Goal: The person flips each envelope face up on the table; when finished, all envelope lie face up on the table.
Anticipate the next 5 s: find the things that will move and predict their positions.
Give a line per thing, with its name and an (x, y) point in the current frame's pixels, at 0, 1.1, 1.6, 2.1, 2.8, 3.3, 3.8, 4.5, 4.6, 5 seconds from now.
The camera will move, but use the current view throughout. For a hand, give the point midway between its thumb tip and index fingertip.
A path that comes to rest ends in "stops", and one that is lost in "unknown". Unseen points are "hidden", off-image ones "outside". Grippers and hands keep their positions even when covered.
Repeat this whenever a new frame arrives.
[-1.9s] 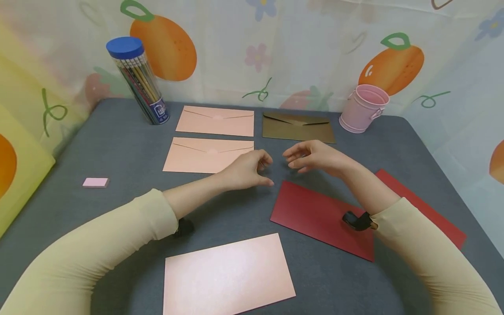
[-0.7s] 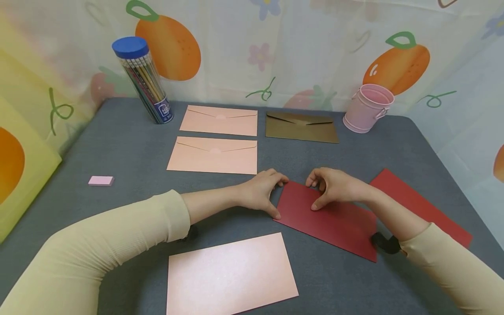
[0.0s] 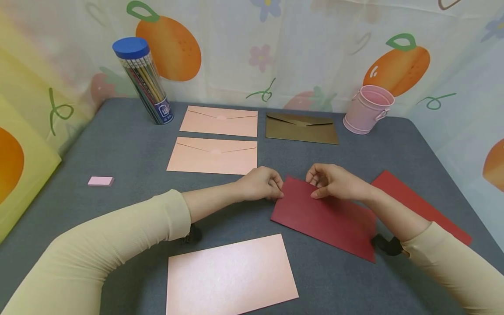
dark red envelope: (325, 217) (300, 163) (302, 150) (303, 151) (299, 156) (306, 158) (309, 161) (305, 162) stops
left hand: (277, 194) (250, 153) (253, 146) (250, 147) (250, 150) (259, 151) (264, 156) stops
right hand: (304, 188) (340, 163) (345, 156) (342, 149) (337, 155) (341, 156) (341, 157) (338, 157) (338, 157) (334, 152)

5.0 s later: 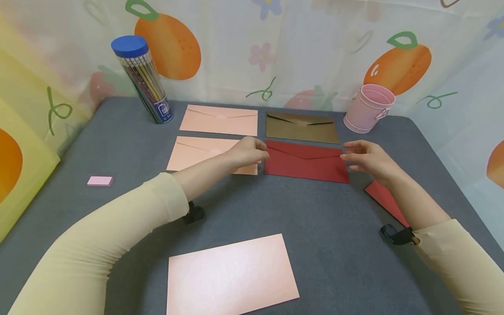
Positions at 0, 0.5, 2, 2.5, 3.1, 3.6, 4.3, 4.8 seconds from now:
pale pink envelope: (230, 277) (230, 277) (230, 277) (229, 274) (241, 227) (263, 195) (269, 163) (267, 152)
left hand: (263, 153) (265, 184) (254, 237) (248, 239) (242, 201) (227, 176) (218, 156) (217, 147)
right hand: (334, 151) (298, 174) (272, 244) (272, 240) (280, 205) (300, 183) (310, 167) (310, 160)

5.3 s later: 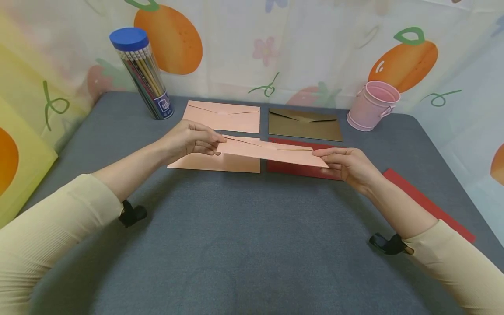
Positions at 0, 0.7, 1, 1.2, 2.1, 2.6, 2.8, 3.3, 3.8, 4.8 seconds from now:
pale pink envelope: (269, 151) (255, 161) (239, 175) (225, 183) (208, 195) stops
left hand: (218, 140) (209, 146) (191, 156) (179, 162) (163, 172) (164, 173) (164, 172) (181, 156) (247, 154) (356, 185)
right hand: (312, 156) (299, 158) (283, 169) (273, 179) (257, 191) (258, 191) (258, 191) (270, 183) (308, 166) (382, 156)

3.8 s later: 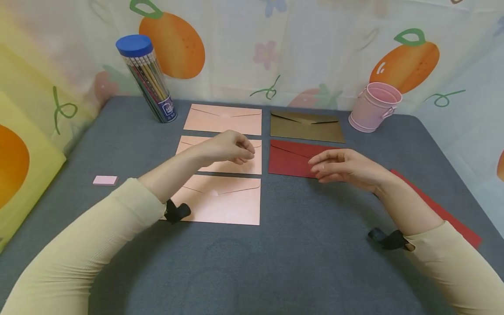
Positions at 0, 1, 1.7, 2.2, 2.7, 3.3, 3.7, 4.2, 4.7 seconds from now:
red envelope: (436, 206) (436, 206) (436, 206) (432, 223) (435, 216) (416, 202) (373, 174) (337, 149) (324, 143)
left hand: (248, 156) (357, 186) (365, 191) (368, 194) (368, 193) (356, 171) (324, 150) (295, 134) (281, 134)
right hand: (309, 167) (384, 157) (396, 171) (393, 176) (393, 169) (366, 152) (367, 147) (373, 145) (361, 151)

